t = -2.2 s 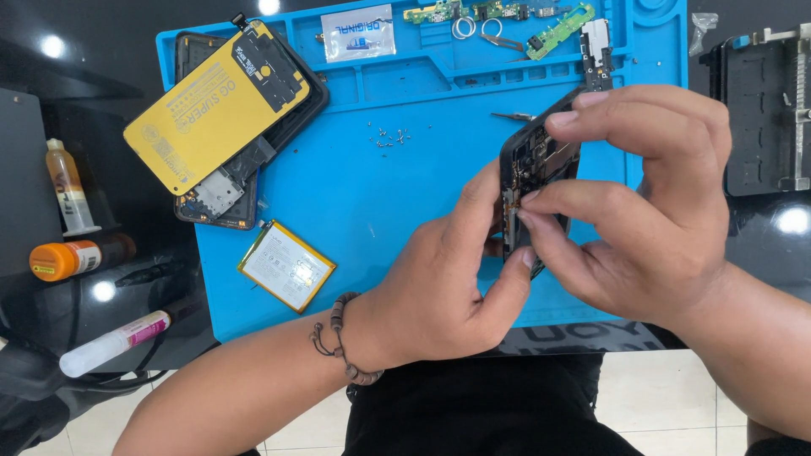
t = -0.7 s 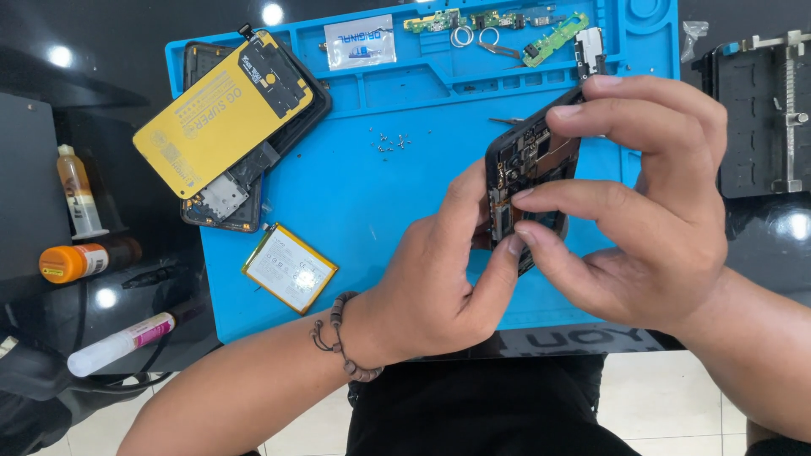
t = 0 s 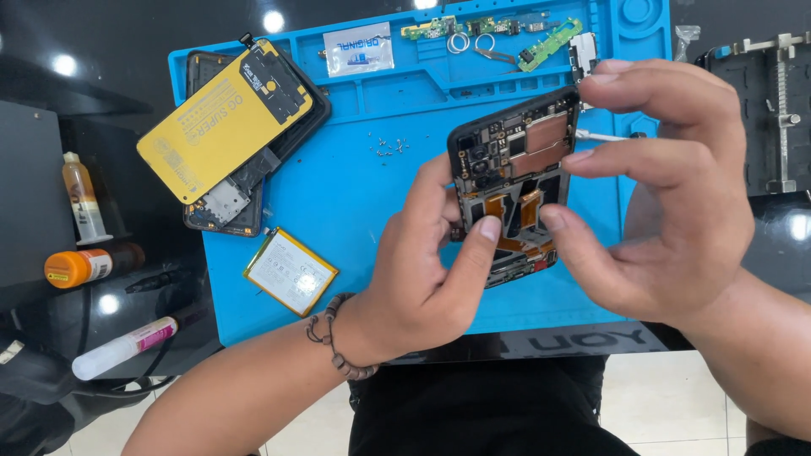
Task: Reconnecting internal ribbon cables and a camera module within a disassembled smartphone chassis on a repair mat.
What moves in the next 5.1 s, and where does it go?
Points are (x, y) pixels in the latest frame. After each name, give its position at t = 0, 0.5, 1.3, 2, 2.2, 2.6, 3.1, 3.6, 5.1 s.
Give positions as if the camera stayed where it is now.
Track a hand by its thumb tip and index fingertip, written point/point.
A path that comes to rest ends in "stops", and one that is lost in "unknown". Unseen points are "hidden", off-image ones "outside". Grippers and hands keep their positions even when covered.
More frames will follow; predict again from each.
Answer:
large square camera module: (479, 165) (464, 165) (490, 167) (495, 169) (492, 167) (490, 164) (488, 162) hidden (468, 169)
left hand: (495, 223)/(485, 148) (483, 219)/(483, 146) (507, 232)/(495, 145) (505, 232)/(494, 148) (504, 228)/(493, 144) (502, 229)/(497, 146) (498, 224)/(482, 140) (502, 228)/(496, 143) (479, 211)/(487, 155)
right hand: (553, 198)/(581, 162) (547, 197)/(560, 174) (512, 214)/(511, 196) (512, 209)/(513, 206) (516, 222)/(519, 203) (521, 242)/(517, 205) (513, 207)/(501, 200) (516, 234)/(515, 210) (641, 178)/(691, 112)

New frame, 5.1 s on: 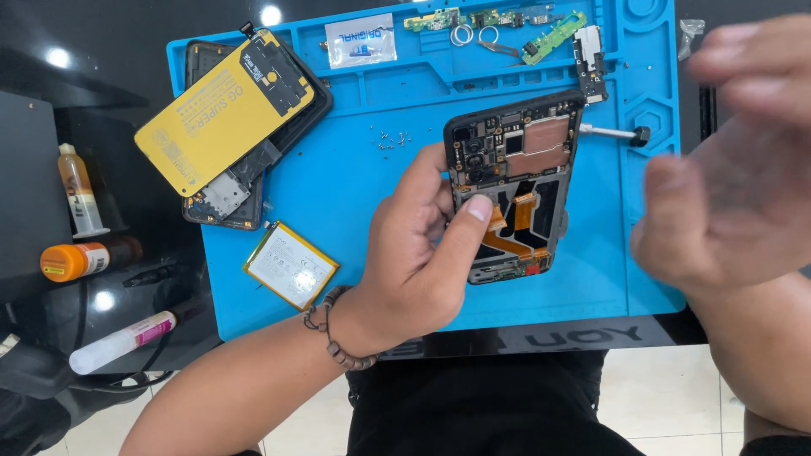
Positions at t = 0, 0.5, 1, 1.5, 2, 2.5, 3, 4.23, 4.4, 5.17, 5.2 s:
open smartphone chassis with orange ribbon cables: (512, 190) (507, 192) (514, 192) (519, 185) (523, 183) (531, 204) (534, 221) (535, 231) (535, 229) (455, 174) (457, 175)
small black camera module: hidden hidden hidden hidden hidden hidden (536, 166) (549, 177) (563, 166) (545, 94) (544, 95)
large square camera module: (473, 161) (469, 164) (474, 160) (497, 150) (505, 160) (513, 170) hidden hidden hidden (419, 113) (422, 116)
left hand: (484, 203)/(492, 147) (488, 202)/(490, 146) (480, 189)/(485, 137) (506, 214)/(502, 145) (512, 217)/(508, 140) (515, 224)/(522, 157) (521, 232)/(534, 169) (527, 233)/(540, 174) (525, 229)/(539, 175) (415, 161)/(428, 101) (418, 162)/(431, 103)
right hand: (648, 170)/(700, 102) (560, 171)/(607, 103) (564, 175)/(617, 107) (685, 294)/(726, 144) (688, 299)/(681, 126) (575, 168)/(604, 143) (550, 161)/(554, 158) (562, 150)/(572, 172) (572, 143)/(589, 165) (553, 101)/(548, 93) (553, 98)/(549, 92)

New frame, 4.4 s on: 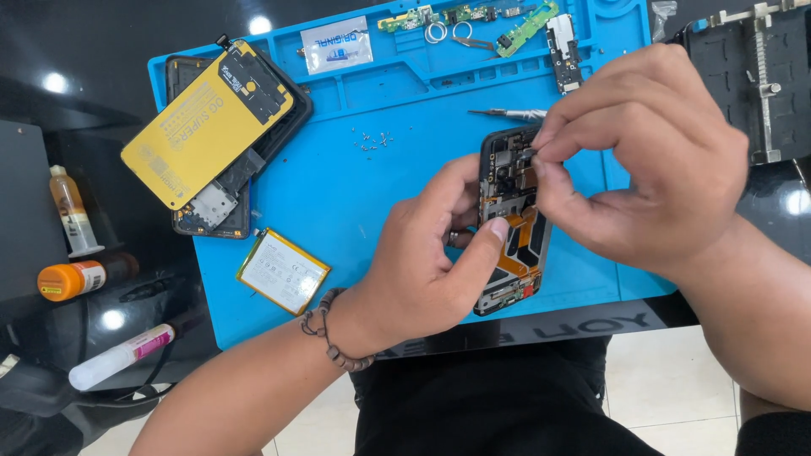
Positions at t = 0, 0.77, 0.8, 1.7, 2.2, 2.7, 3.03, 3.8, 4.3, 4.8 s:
open smartphone chassis with orange ribbon cables: (514, 219) (433, 169) (435, 170) (451, 181) (450, 178) (453, 179) (453, 178) (476, 188) (494, 195) (508, 203)
silver precision screwdriver: (520, 114) (520, 114) (520, 114) (520, 114) (520, 114) (534, 115) (545, 116) (643, 81) (633, 24) (633, 24)
small black camera module: (533, 155) (520, 85) stops
large square camera module: hidden (392, 112) (395, 115) (418, 126) (419, 125) (421, 128) (422, 129) (446, 137) (467, 147) (492, 165)
tiny camera module with connector: hidden (396, 129) (398, 132) (421, 142) (420, 142) (424, 144) (424, 145) (449, 152) (468, 161) hidden
left hand: (504, 220)/(515, 166) (391, 159)/(400, 99) (394, 160)/(403, 101) (418, 170)/(428, 113) (418, 167)/(427, 111) (421, 169)/(428, 113) (421, 171)/(428, 114) (447, 179)/(456, 123) (471, 188)/(481, 136) (500, 212)/(504, 157)
right hand: (544, 132)/(562, 152) (530, 91)/(526, 84) (530, 89)/(526, 83) (526, 90)/(532, 82) (538, 113)/(540, 89) (523, 112)/(530, 94) (522, 138)/(529, 92) (640, 50)/(655, 51) (611, 42)/(637, 17) (514, 155)/(523, 156)

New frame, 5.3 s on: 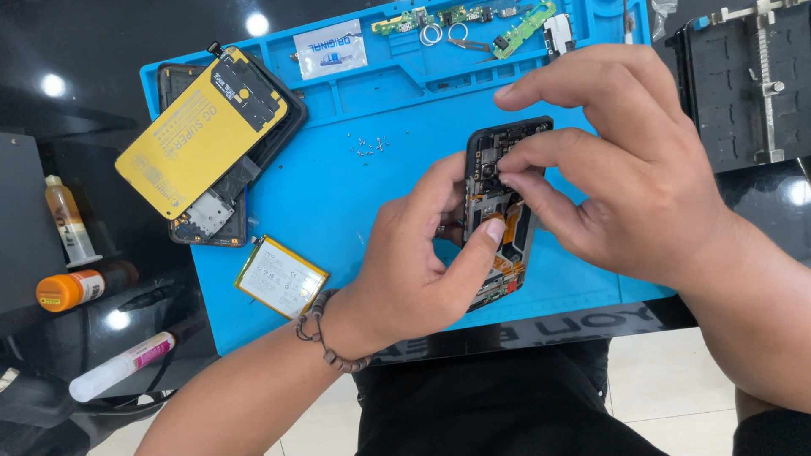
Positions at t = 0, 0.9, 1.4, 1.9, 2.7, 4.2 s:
open smartphone chassis with orange ribbon cables: (504, 213) (506, 216) (504, 216) (505, 215) (441, 166) (448, 169)
large square camera module: (489, 172) (494, 174) (490, 171) (502, 172) (521, 110) (517, 98)
left hand: (497, 222)/(500, 160) (497, 223)/(507, 165) (492, 219)/(503, 158) (491, 216)/(502, 156) (415, 170)/(411, 107) (423, 177)/(421, 112)
right hand: (505, 165)/(515, 161) (510, 162)/(527, 165) (497, 166)/(515, 161) (513, 158)/(530, 163) (532, 102)/(544, 94) (515, 108)/(543, 80)

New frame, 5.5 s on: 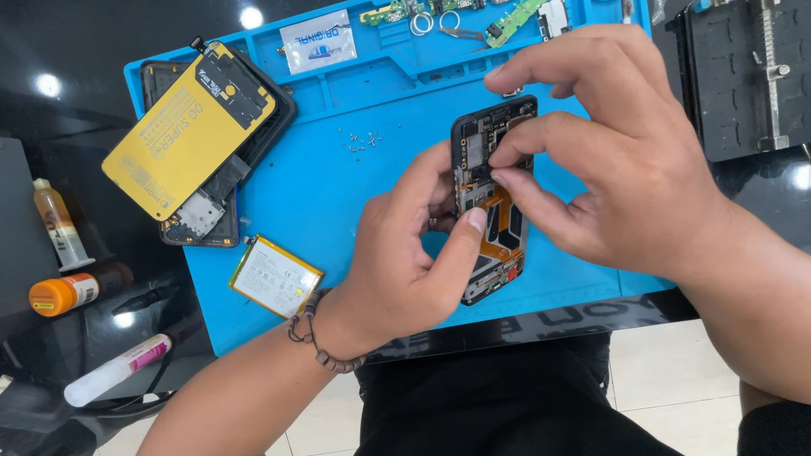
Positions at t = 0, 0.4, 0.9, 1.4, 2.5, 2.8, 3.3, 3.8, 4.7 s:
open smartphone chassis with orange ribbon cables: (493, 201) (493, 201) (489, 203) (489, 206) (438, 159) (441, 160) (462, 173) (497, 208) (498, 211)
tiny camera module with connector: (482, 172) (484, 172) (489, 167) (480, 156) (511, 112) (511, 114) (515, 102) stops
left hand: (478, 213)/(485, 145) (479, 214)/(487, 150) (477, 209)/(479, 139) (476, 204)/(478, 134) (422, 168)/(413, 103) (423, 166)/(418, 104) (449, 178)/(446, 111) (489, 208)/(503, 144) (489, 210)/(494, 137)
right hand: (495, 156)/(509, 155) (502, 154)/(515, 159) (500, 135)/(519, 147) (492, 138)/(493, 149) (520, 108)/(537, 89) (514, 122)/(528, 94) (531, 83)/(547, 71) (488, 156)/(489, 163) (483, 159)/(494, 169)

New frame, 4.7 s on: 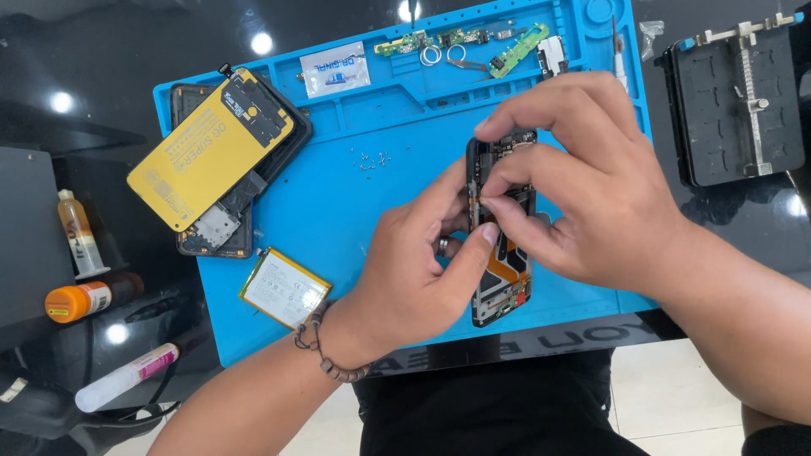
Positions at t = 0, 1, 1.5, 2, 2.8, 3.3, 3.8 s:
open smartphone chassis with orange ribbon cables: (502, 228) (433, 193) (444, 219) (454, 243) stops
tiny flex connector piece: (480, 199) (493, 132) (497, 132) (497, 132) (497, 132) hidden hidden
left hand: (495, 226)/(500, 160) (417, 172)/(408, 95) (439, 195)/(422, 120) (435, 211)/(413, 196) (391, 194)/(404, 141) (399, 242)/(408, 213) (445, 391)/(434, 387)
right hand: (490, 179)/(500, 189) (498, 131)/(500, 118) (665, 159)/(680, 158) (605, 422)/(599, 413) outside/(517, 449) outside/(594, 455) (510, 355)/(506, 356)

